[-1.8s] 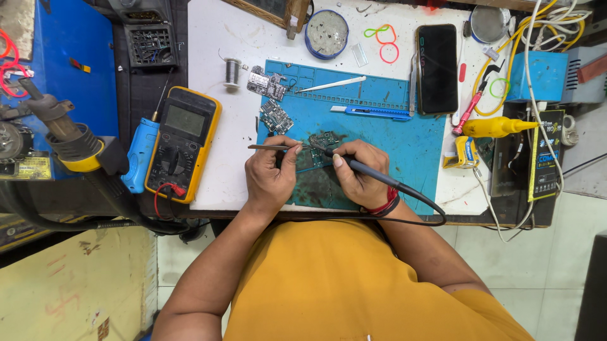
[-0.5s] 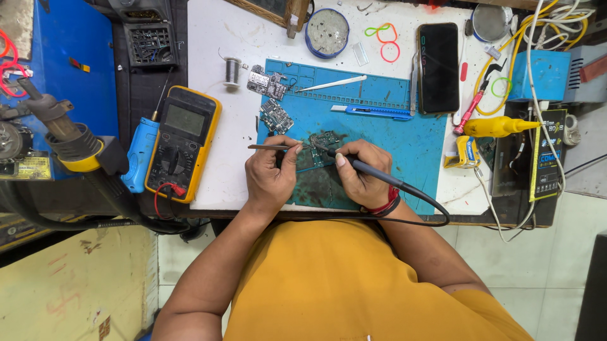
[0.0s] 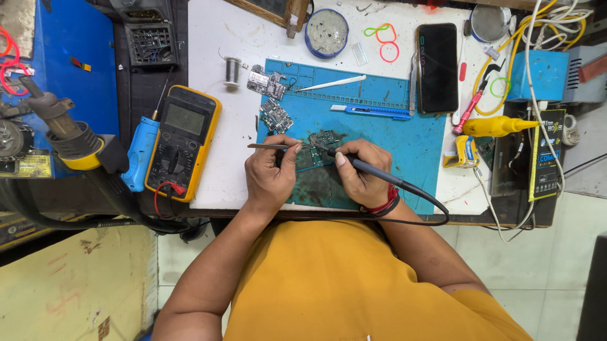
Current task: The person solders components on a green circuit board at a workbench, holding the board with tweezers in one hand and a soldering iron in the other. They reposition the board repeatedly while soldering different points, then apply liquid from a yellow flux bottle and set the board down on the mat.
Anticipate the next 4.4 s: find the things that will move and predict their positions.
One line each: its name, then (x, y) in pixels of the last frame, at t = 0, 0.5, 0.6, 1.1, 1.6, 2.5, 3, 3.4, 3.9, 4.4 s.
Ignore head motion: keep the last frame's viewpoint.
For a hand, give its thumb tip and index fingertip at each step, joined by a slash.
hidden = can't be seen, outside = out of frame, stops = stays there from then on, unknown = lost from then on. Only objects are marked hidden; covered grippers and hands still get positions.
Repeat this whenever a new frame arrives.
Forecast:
green circuit board: (322, 149) (322, 149) (322, 149) (322, 149) (322, 149) (312, 155) stops
right hand: (338, 153)/(341, 152) (338, 153)/(341, 152) (338, 153)/(340, 150) (338, 153)/(341, 151) (340, 151)/(341, 145) (322, 158)/(329, 143) (342, 155)/(343, 158) stops

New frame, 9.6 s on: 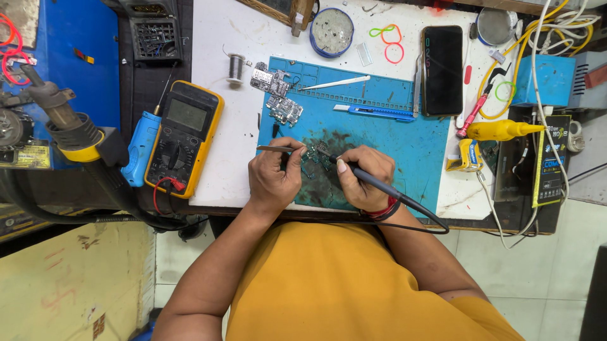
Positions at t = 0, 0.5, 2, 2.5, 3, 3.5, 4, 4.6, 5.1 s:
dark metal tweezers: (285, 150) (284, 150) (257, 148) (270, 143) (279, 145) stops
green circuit board: (312, 159) (312, 159) (308, 158) (306, 147) stops
silver and black circuit board: (285, 110) (285, 110) (310, 103) (317, 102) stops
left hand: (303, 147)/(298, 147) (303, 148)/(297, 147) (280, 144)/(272, 139) (293, 141)/(288, 138) (300, 144)/(296, 142) stops
right hand: (340, 160)/(343, 161) (339, 159)/(343, 161) (310, 180)/(319, 150) (339, 146)/(353, 128) (344, 162)/(346, 160) stops

